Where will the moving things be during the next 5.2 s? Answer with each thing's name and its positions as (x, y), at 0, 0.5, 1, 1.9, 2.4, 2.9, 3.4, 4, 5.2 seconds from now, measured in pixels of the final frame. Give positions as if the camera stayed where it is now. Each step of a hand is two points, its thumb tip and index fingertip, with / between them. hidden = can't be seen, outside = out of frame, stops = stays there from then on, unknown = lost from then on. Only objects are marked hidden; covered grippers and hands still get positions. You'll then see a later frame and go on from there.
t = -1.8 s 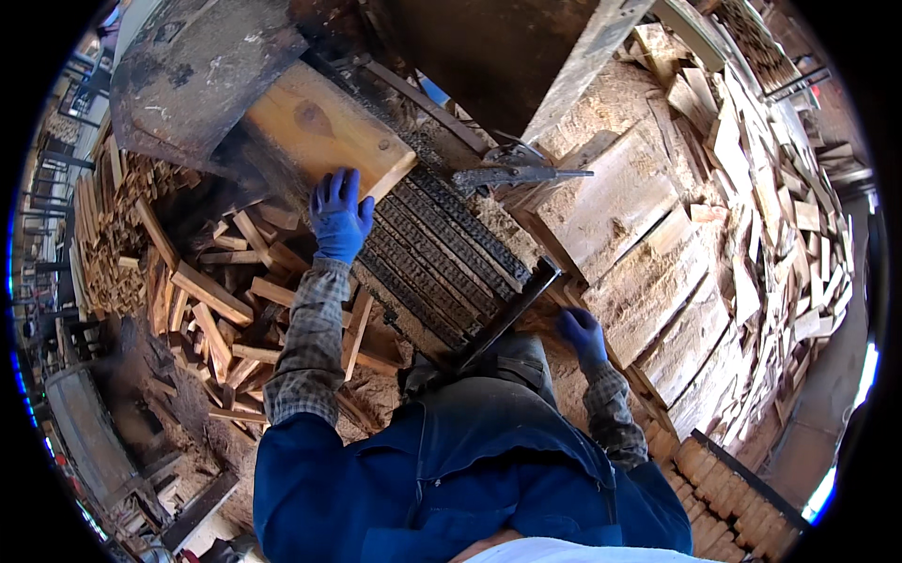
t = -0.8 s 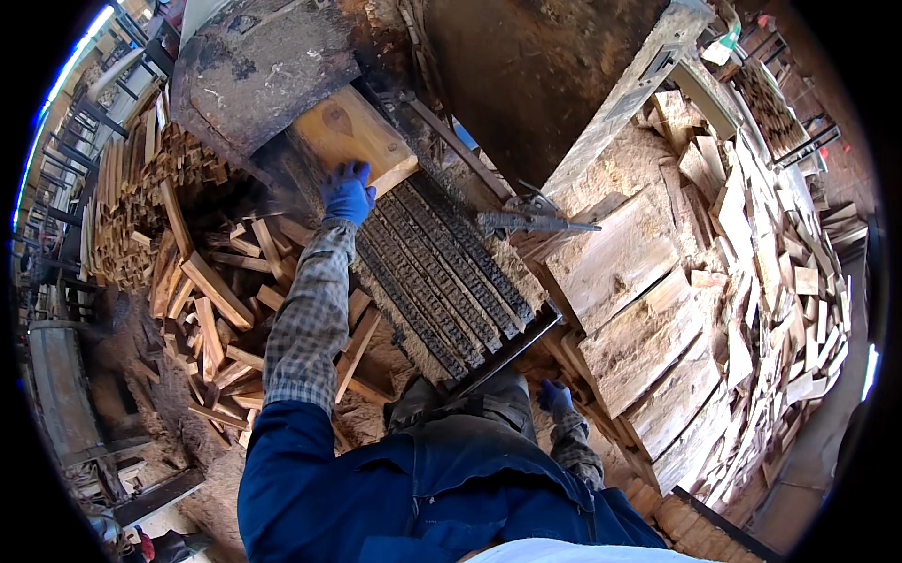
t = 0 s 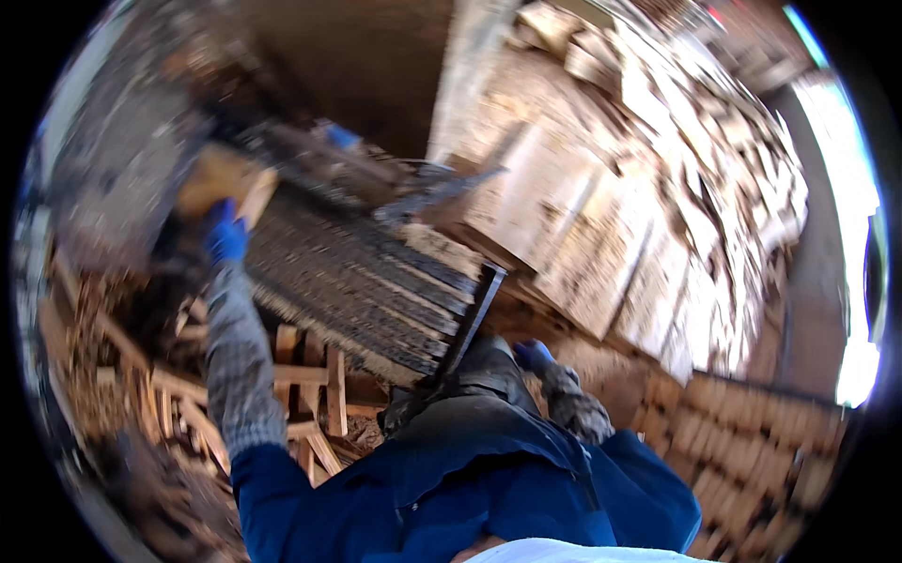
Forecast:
thick wooden slab with a dark knot: (225, 186) (215, 187) (206, 186) (206, 186) (206, 186) (206, 186) hidden hidden hidden
wide yellowish wooden slab: (599, 253) (599, 253) (599, 253) (580, 250) (545, 323) (411, 338) (359, 313) (244, 242) (222, 218)
left hand: (241, 218)/(228, 199) (222, 213)/(209, 192) (386, 219)/(380, 196) (517, 301)/(518, 301) (480, 319)/(466, 303) (264, 372)/(263, 365) (323, 326)/(292, 333) (207, 250)/(184, 265) (531, 298)/(518, 273)
right hand: (512, 344)/(515, 356) (516, 357)/(517, 366) (554, 357)/(570, 352) (616, 192)/(620, 202) (591, 265)/(591, 283) (535, 275)/(517, 315) (495, 300)/(469, 313) (334, 224)/(334, 246) (571, 318)/(572, 323)

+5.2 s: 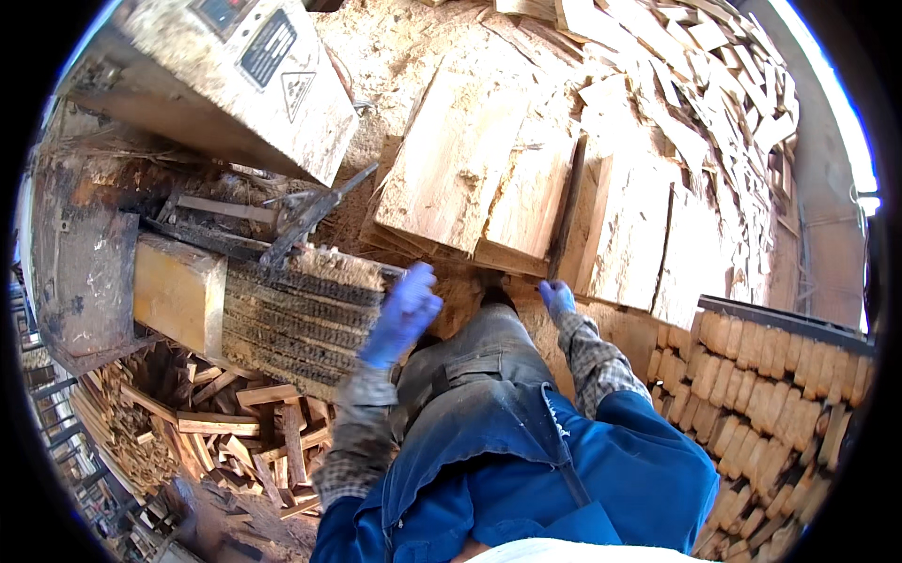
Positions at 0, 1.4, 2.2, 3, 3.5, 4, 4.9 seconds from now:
wooden slab with reddish grain: (533, 193) (490, 309) (292, 331) (238, 301) (214, 298) (199, 291) (167, 294)
left hand: (436, 302)/(427, 272) (417, 397)/(422, 388) (303, 411)/(298, 411) (235, 367)/(231, 366) (292, 293)/(252, 291) (262, 287)/(233, 282) (547, 335)/(543, 333)
right hand: (541, 284)/(547, 288) (539, 202)/(544, 209) (433, 315)/(447, 344) (316, 280)/(325, 293) (461, 328)/(463, 333) (559, 334)/(555, 338) (625, 255)/(638, 246)

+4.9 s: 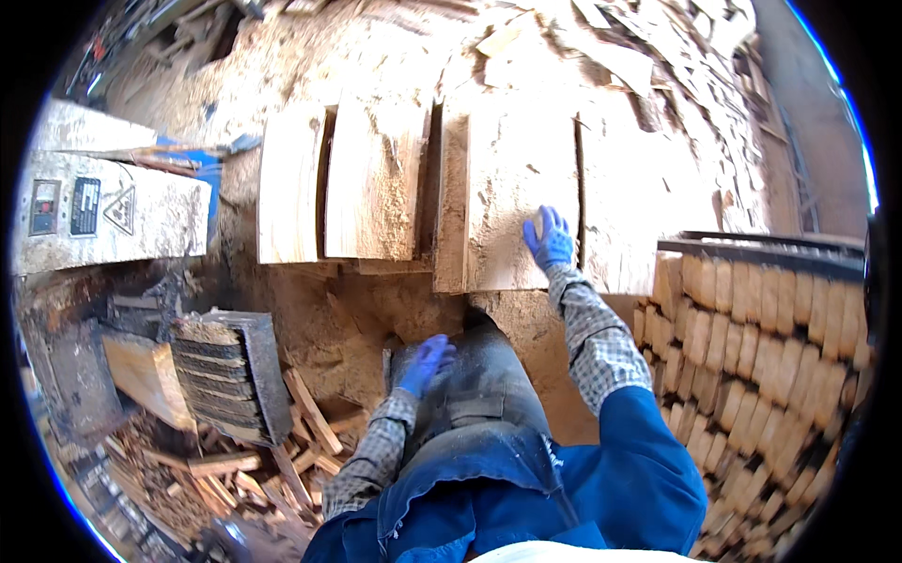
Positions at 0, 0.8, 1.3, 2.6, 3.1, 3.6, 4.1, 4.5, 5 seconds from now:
wide sawdust-covered wooden slab: (519, 197) (490, 238) (302, 392) (181, 397) (153, 407) (151, 395) (155, 382) (150, 388) (151, 379)
left hand: (440, 342)/(443, 337) (444, 315)/(472, 307) (216, 400)/(234, 390) (173, 391)/(160, 406) (212, 370)/(180, 378) (202, 356)/(176, 362) (182, 412)/(183, 415) (182, 362)/(159, 363) (174, 362)/(153, 363)
right hand: (525, 223)/(544, 206) (537, 135)/(553, 142) (423, 254)/(420, 269) (251, 375)/(261, 390) (364, 263)/(373, 265) (351, 293)/(364, 291) (370, 307)/(376, 309) (389, 309)/(398, 312) (415, 364)/(428, 370)

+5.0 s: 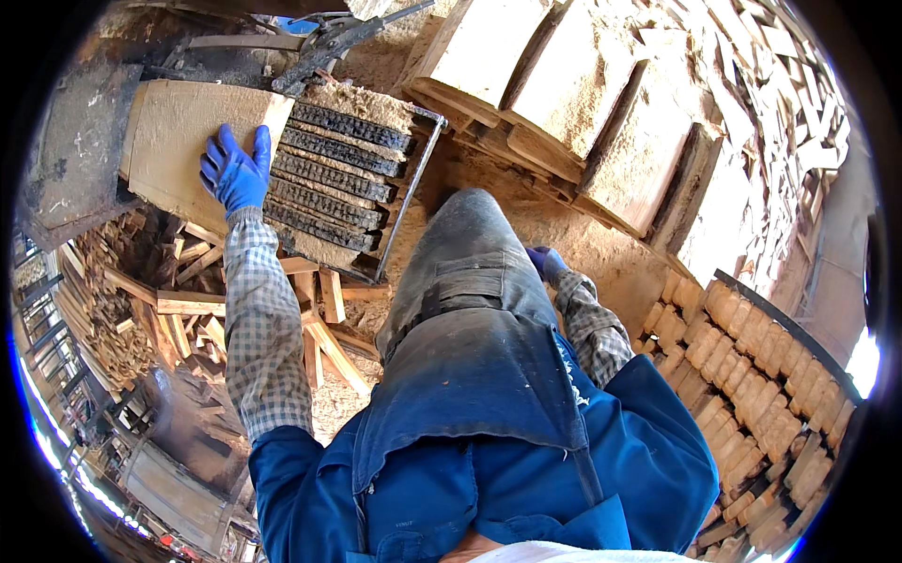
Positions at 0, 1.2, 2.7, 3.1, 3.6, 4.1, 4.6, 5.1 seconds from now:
wide sawdust-covered wooden slab: (204, 148) (184, 138) (155, 152) (149, 148) (150, 146) (148, 145) (148, 136) (145, 127)
left hand: (263, 131)/(224, 125) (234, 120)/(201, 118) (222, 105)/(189, 110) (210, 109)/(179, 114) (198, 106)/(169, 113) (189, 109)/(162, 113) (161, 122)/(143, 122) (216, 72)/(208, 67)
right hand: (519, 250)/(523, 261) (498, 210)/(505, 213) (504, 215)/(511, 219) (504, 211)/(511, 217) (501, 210)/(508, 216) (500, 203)/(505, 211) (529, 220)/(534, 228) (579, 306)/(574, 318)

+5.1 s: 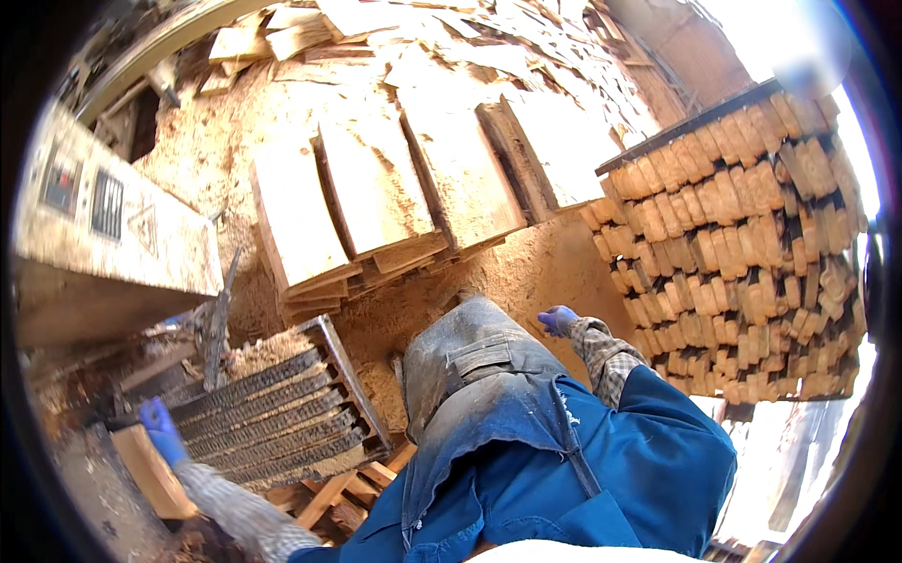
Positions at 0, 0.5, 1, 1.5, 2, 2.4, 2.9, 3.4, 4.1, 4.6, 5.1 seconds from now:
knotty wooden slab with bark edges: (557, 148) (557, 148) (553, 139) (517, 188) (511, 198) (443, 212) (428, 242) (433, 238) (374, 317) (318, 452) (238, 459)
left hand: (159, 404)/(150, 403) (508, 250)/(495, 241) (538, 184)/(524, 194) (475, 223)/(455, 230) (482, 258)/(467, 264) (408, 254)/(427, 256) (410, 294)/(410, 299) (432, 332)/(439, 331) (291, 371)/(271, 391) (420, 419)/(373, 457) (331, 424)/(288, 448)
right hand: (536, 315)/(542, 325) (586, 227)/(592, 235) (576, 174)/(577, 189) (524, 250)/(523, 263) (530, 229)/(532, 230) (498, 240)/(498, 247) (488, 249)/(488, 272) (444, 157)/(446, 142) (404, 200)/(413, 210) (397, 366)/(410, 381) (304, 370)/(308, 378)

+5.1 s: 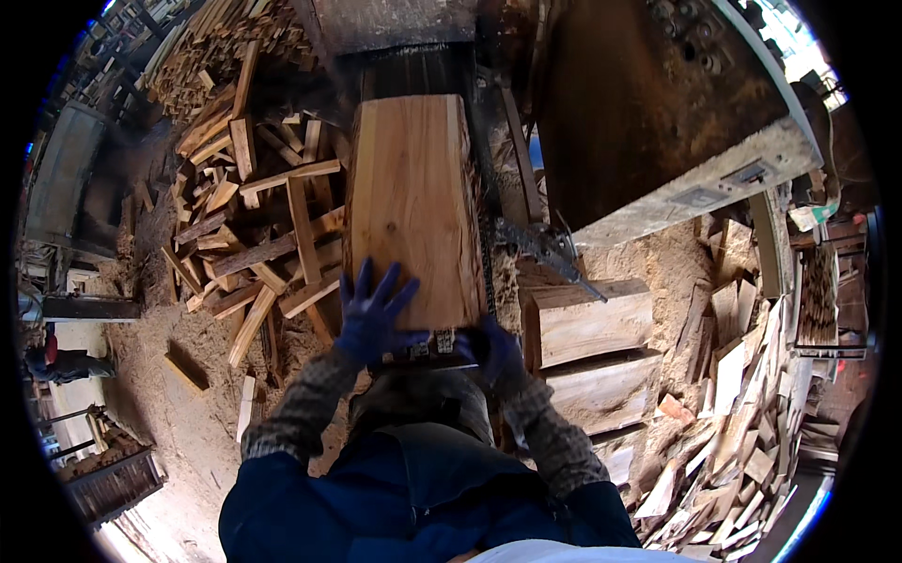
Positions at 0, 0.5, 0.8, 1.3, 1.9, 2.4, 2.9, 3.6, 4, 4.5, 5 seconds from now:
knotty wooden slab with bark edges: (414, 211) (410, 98) (396, 86) (397, 69) (397, 69) (397, 69) (397, 69) (397, 69) hidden hidden hidden
pale wooden slab with a sawdust patch: (602, 394) (602, 394) (602, 394) (602, 394) (592, 395) (575, 406) (480, 378) (414, 245) (406, 143) (411, 133) (411, 133)
left hand: (424, 335)/(413, 280) (415, 148)/(406, 104) (396, 110)/(379, 88) (518, 441)/(522, 427) (539, 360)/(528, 367) (523, 394)/(508, 397) (507, 355)/(479, 303) (407, 373)/(400, 322) (394, 229)/(381, 175) (482, 387)/(494, 361) (476, 465)/(471, 451)
right hand: (482, 326)/(469, 322) (486, 363)/(476, 356) (512, 400)/(502, 399) (468, 474)/(461, 477) (648, 382)/(653, 388) (632, 387)/(628, 397) (544, 416)/(525, 412) (457, 345)/(429, 332) (406, 270)/(395, 269) (493, 478)/(488, 483) (535, 484)/(545, 488)

